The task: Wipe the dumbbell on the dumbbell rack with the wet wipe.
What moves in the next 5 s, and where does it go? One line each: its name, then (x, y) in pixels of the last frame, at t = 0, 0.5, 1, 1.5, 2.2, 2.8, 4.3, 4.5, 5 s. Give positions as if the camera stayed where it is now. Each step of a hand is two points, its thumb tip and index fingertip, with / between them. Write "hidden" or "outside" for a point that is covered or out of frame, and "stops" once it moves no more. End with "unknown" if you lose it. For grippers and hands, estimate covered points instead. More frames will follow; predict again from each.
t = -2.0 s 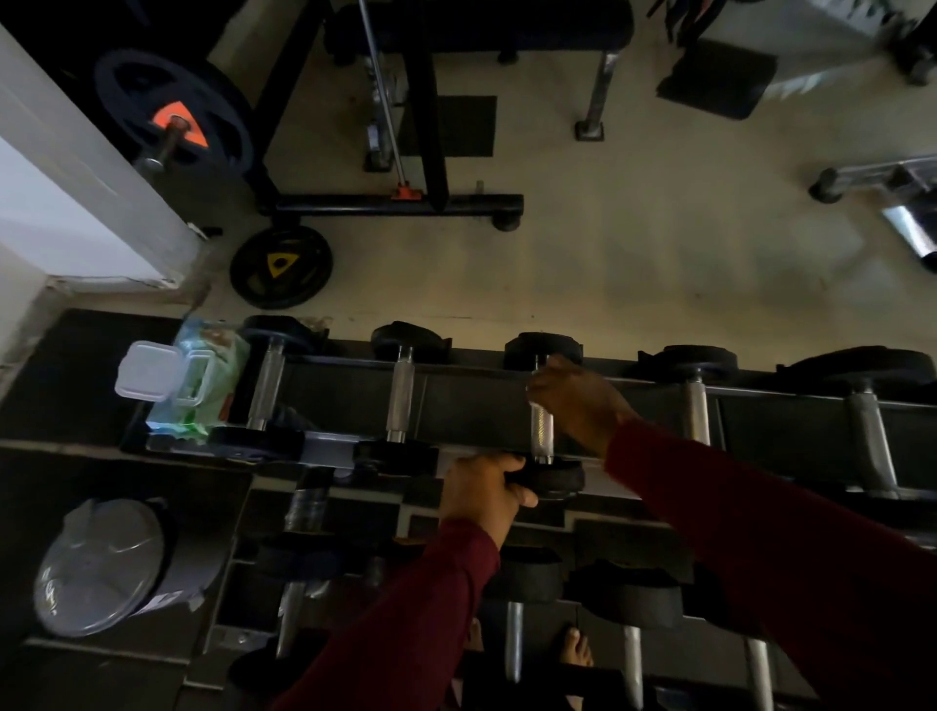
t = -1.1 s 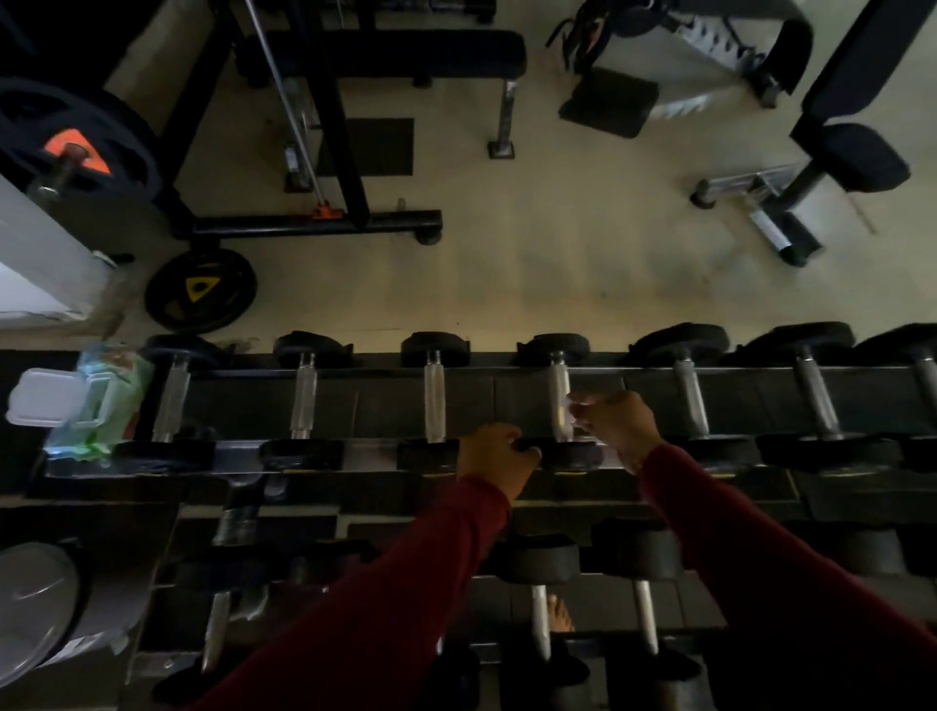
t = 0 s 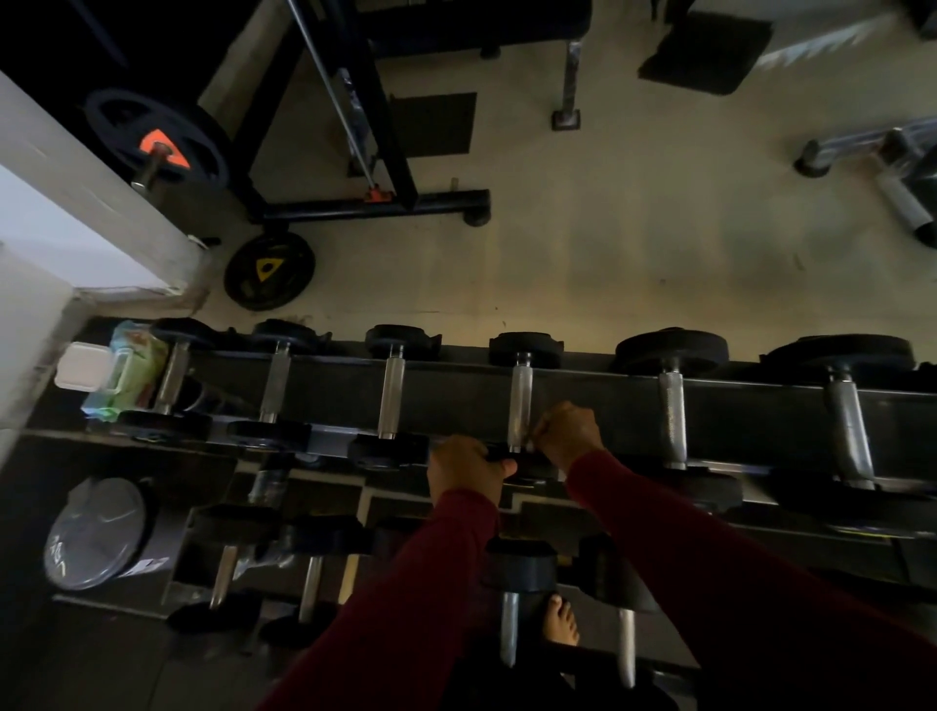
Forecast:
white wet wipe: (530, 443) (517, 441) (510, 439) (515, 379) (533, 376) (534, 372) (537, 377) (536, 375) (531, 420)
right hand: (536, 434)/(540, 431) (515, 442)/(528, 426) (510, 442)/(518, 431) (519, 380)/(523, 379) (537, 366)/(540, 369) (538, 367)/(538, 368) (544, 375)/(544, 381) (536, 366)/(546, 375) (533, 414)/(533, 414)

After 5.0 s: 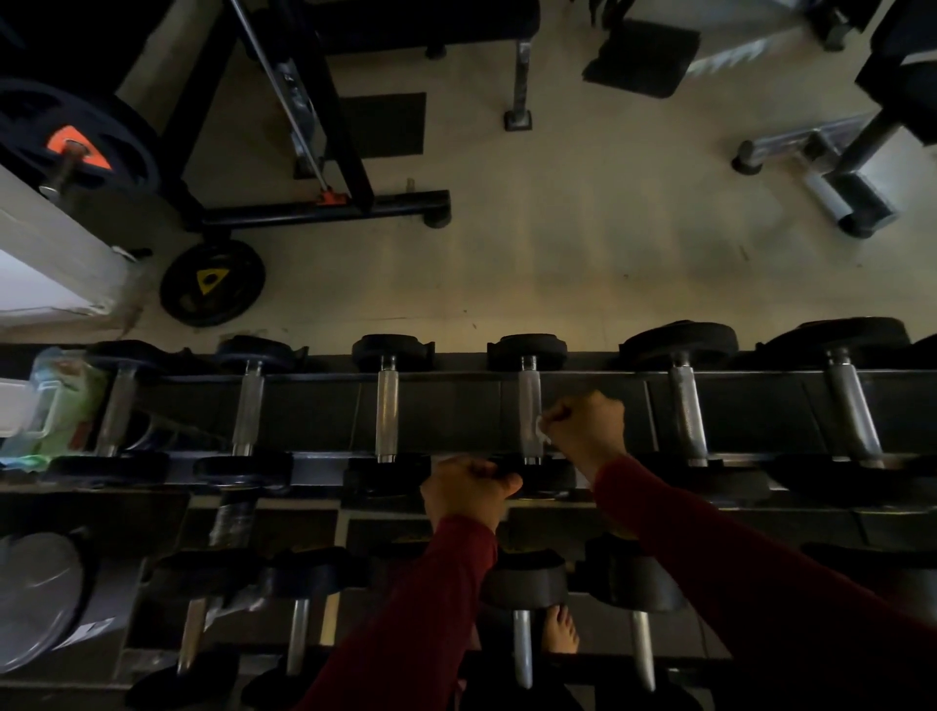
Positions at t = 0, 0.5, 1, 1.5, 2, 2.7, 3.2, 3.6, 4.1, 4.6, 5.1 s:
white wet wipe: (543, 427) (528, 444) (510, 428) (527, 407) (595, 409) (594, 399) (553, 388) (538, 433) (534, 413) (522, 439) (558, 431)
left hand: (518, 479)/(503, 472) (521, 480)/(502, 473) (521, 481)/(503, 475) (519, 480)/(502, 475) (551, 493)/(552, 465) (563, 499)/(546, 455) (546, 492)/(527, 459) (538, 487)/(518, 459) (542, 488)/(522, 464) (540, 482)/(524, 475) (539, 478)/(523, 474)
right hand: (544, 420)/(545, 420) (532, 432)/(514, 424) (513, 416)/(508, 411) (526, 403)/(526, 406) (597, 398)/(596, 390) (601, 392)/(597, 384) (551, 388)/(554, 378) (542, 428)/(548, 426) (539, 413)/(532, 409) (534, 414)/(522, 404) (560, 425)/(550, 416)

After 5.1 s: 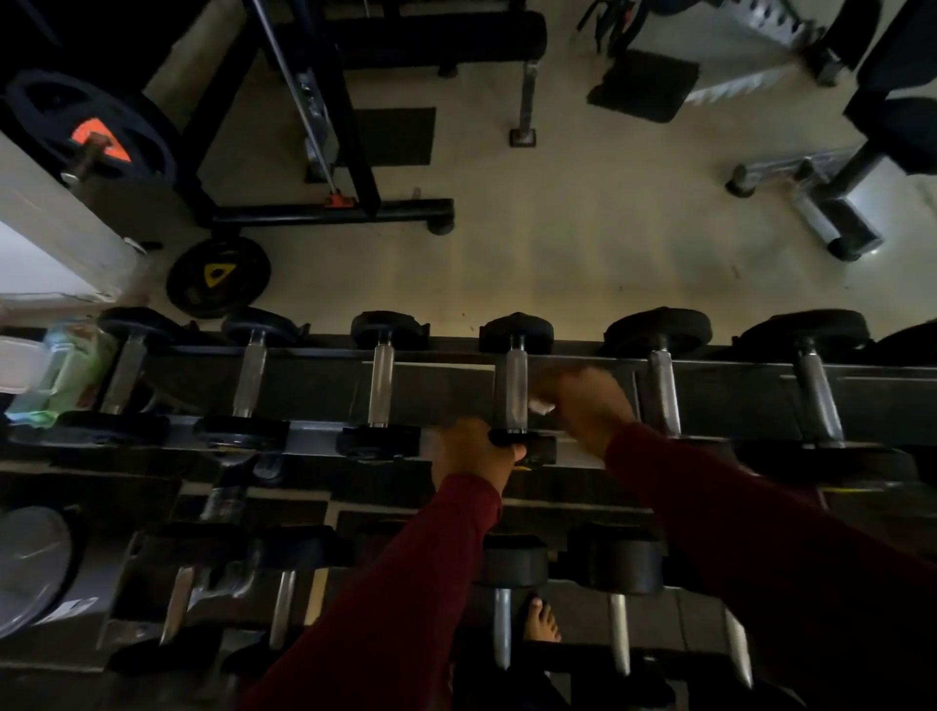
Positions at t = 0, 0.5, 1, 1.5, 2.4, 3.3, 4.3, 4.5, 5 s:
white wet wipe: (540, 405) (703, 400) (685, 426) (670, 429) (668, 424) (664, 355) (675, 359) (676, 361) (636, 361)
left hand: (521, 445)/(505, 441) (649, 466)/(636, 438) (687, 458)/(670, 443) (684, 458)/(667, 439) (689, 460)/(676, 445) (692, 460)/(664, 439) (689, 458)/(664, 435) (688, 458)/(663, 435) (690, 455)/(675, 449)
right hand: (542, 399)/(534, 391) (703, 400)/(701, 403) (691, 412)/(692, 401) (689, 419)/(680, 416) (672, 425)/(673, 414) (670, 353)/(672, 359) (666, 356)/(672, 362) (675, 357)/(682, 358) (644, 358)/(637, 354)

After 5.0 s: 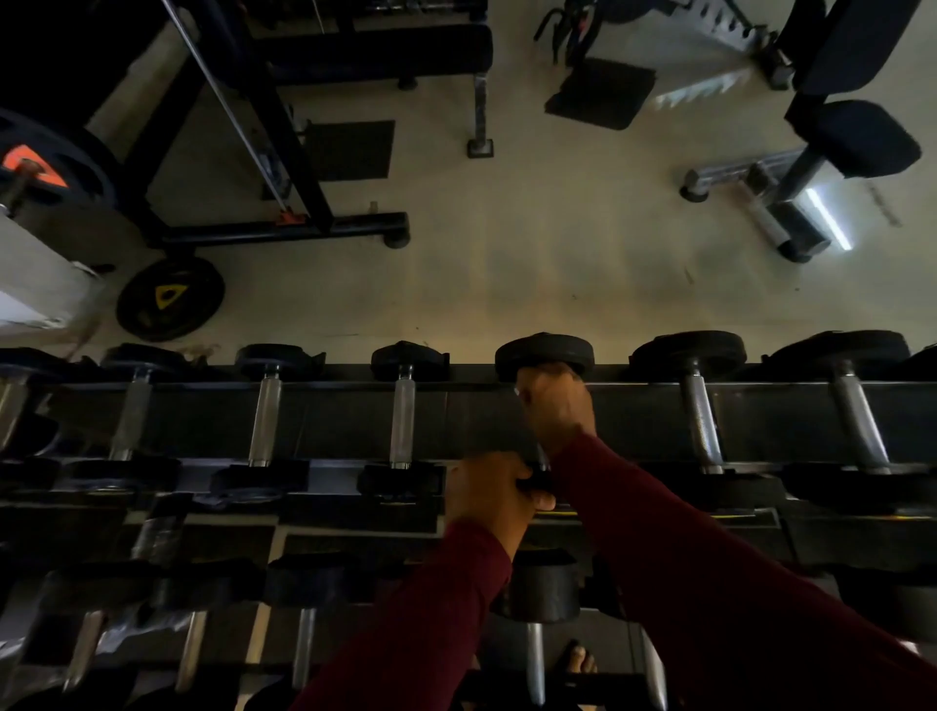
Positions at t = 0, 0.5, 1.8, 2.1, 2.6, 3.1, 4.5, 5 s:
white wet wipe: (520, 388) (559, 389) (535, 439) (582, 418) (619, 420) (606, 422) (545, 431) (730, 437)
left hand: (551, 491)/(538, 484) (555, 491)/(534, 466) (550, 493)/(531, 467) (565, 501)/(554, 476) (590, 494)/(586, 475) (590, 513)/(577, 465) (552, 515)/(532, 470) (702, 502)/(686, 472)
right hand: (526, 385)/(522, 380) (562, 380)/(568, 387) (550, 419)/(534, 401) (589, 415)/(582, 408) (623, 411)/(613, 405) (612, 417)/(604, 408) (540, 430)/(551, 426) (732, 419)/(733, 427)

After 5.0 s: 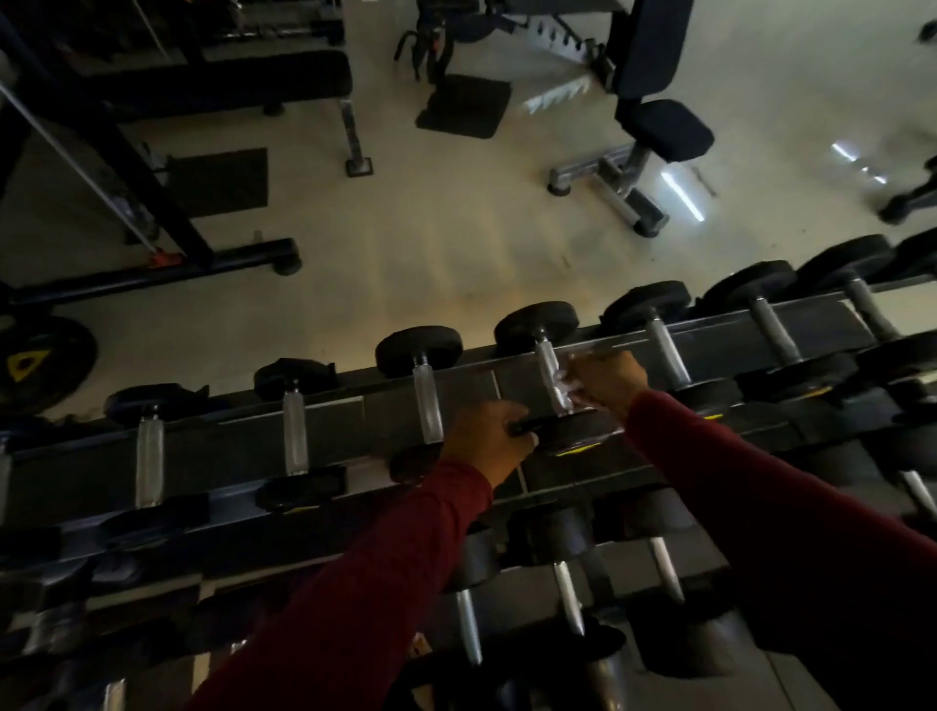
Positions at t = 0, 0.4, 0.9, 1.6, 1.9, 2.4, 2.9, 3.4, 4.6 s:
white wet wipe: (565, 384) (573, 397) (567, 400) (548, 402) (553, 403) (548, 353) (553, 349) (551, 352) (566, 394)
left hand: (539, 437)/(529, 417) (582, 430)/(562, 421) (583, 433)/(564, 421) (579, 433)/(563, 423) (580, 434)/(563, 424) (580, 434)/(563, 423) (583, 436)/(557, 417) (580, 435)/(557, 418) (581, 430)/(567, 418)
right hand: (564, 370)/(566, 376) (575, 394)/(570, 385) (575, 391)/(575, 390) (550, 397)/(546, 391) (554, 401)/(547, 395) (550, 351)/(548, 351) (554, 345)/(557, 344) (553, 348)/(552, 350) (564, 380)/(573, 379)

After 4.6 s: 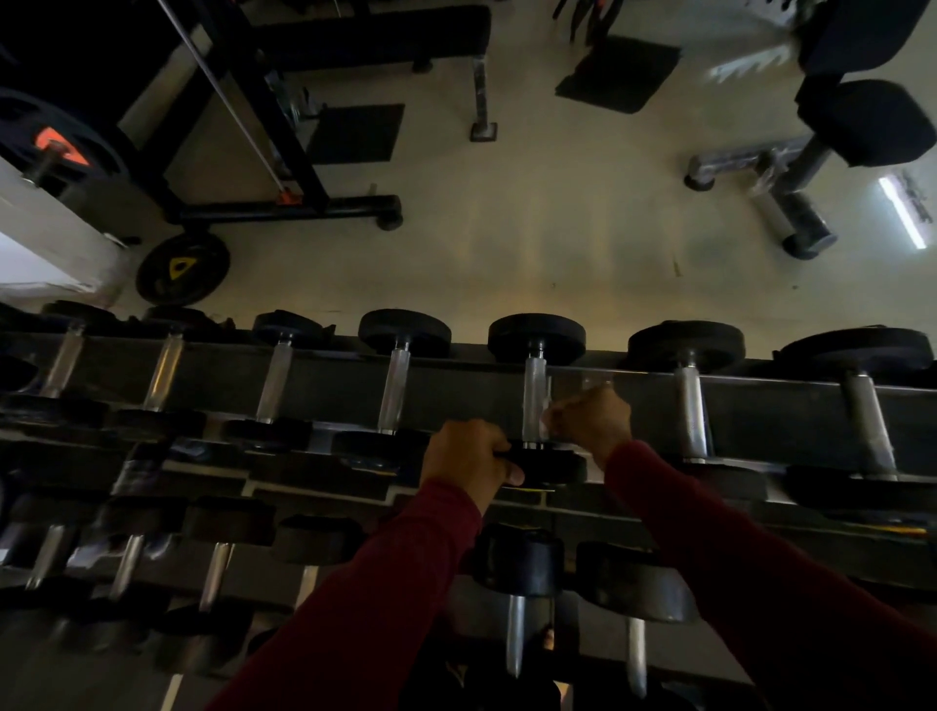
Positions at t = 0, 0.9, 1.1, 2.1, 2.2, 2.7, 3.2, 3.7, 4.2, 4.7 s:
white wet wipe: (546, 422) (518, 397) (523, 415) (619, 383) (596, 399) (547, 390) (536, 374) (535, 423) (723, 424) (698, 442)
left hand: (522, 470)/(514, 452) (526, 471)/(510, 445) (533, 477)/(517, 453) (565, 490)/(560, 442) (570, 493)/(564, 442) (524, 484)/(525, 453) (528, 484)/(520, 447) (530, 485)/(519, 455) (716, 505)/(692, 476) (710, 494)/(683, 462)
right hand: (549, 406)/(559, 408) (526, 385)/(513, 383) (537, 405)/(520, 403) (629, 393)/(622, 371) (608, 395)/(598, 385) (546, 393)/(553, 393) (542, 381)/(539, 372) (539, 419)/(540, 412) (727, 412)/(729, 404) (711, 436)/(705, 433)

